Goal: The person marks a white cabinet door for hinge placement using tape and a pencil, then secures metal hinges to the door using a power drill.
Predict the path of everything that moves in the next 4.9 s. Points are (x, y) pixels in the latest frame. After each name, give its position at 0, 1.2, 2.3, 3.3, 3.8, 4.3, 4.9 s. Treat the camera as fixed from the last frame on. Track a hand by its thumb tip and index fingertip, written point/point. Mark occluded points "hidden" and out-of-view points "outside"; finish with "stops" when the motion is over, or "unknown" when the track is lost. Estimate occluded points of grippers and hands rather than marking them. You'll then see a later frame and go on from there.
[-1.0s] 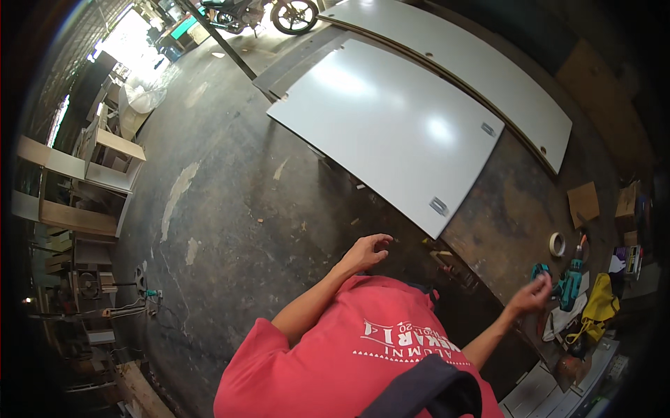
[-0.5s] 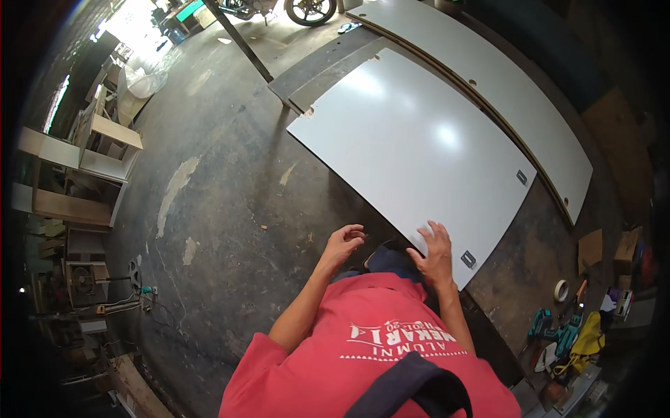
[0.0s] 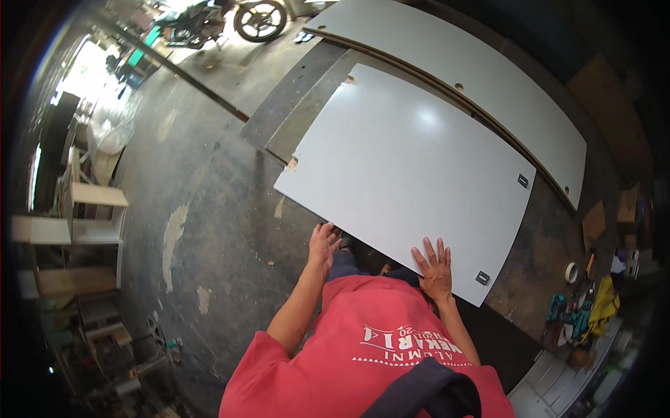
white and grey cabinet door: (414, 172) (528, 73) (394, 183) (397, 186) (392, 185) (346, 145) (341, 151)
left hand: (330, 223)/(328, 221) (347, 187)/(361, 186) (294, 212)/(294, 219) (275, 172)/(271, 170) (265, 153)/(265, 164) (236, 122)/(237, 132) (227, 136)/(228, 139)

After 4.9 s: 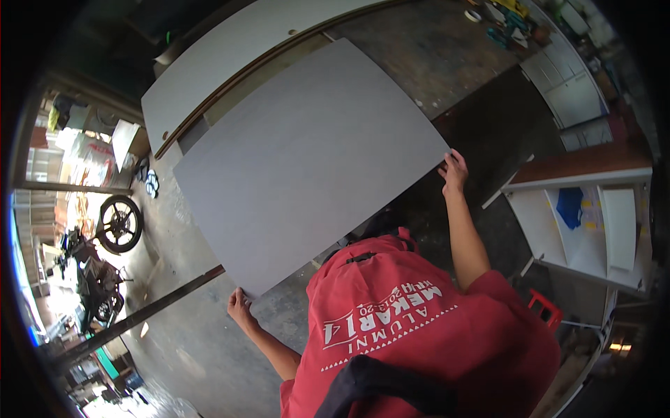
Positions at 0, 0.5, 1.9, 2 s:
white and grey cabinet door: (306, 162) (303, 164) (265, 252) (265, 252)
left hand: (238, 288)/(240, 288) (238, 290)/(240, 293) outside outside
right hand: (448, 152)/(454, 149) (442, 148)/(444, 149) (543, 399)/(560, 380) (554, 397)/(570, 374)

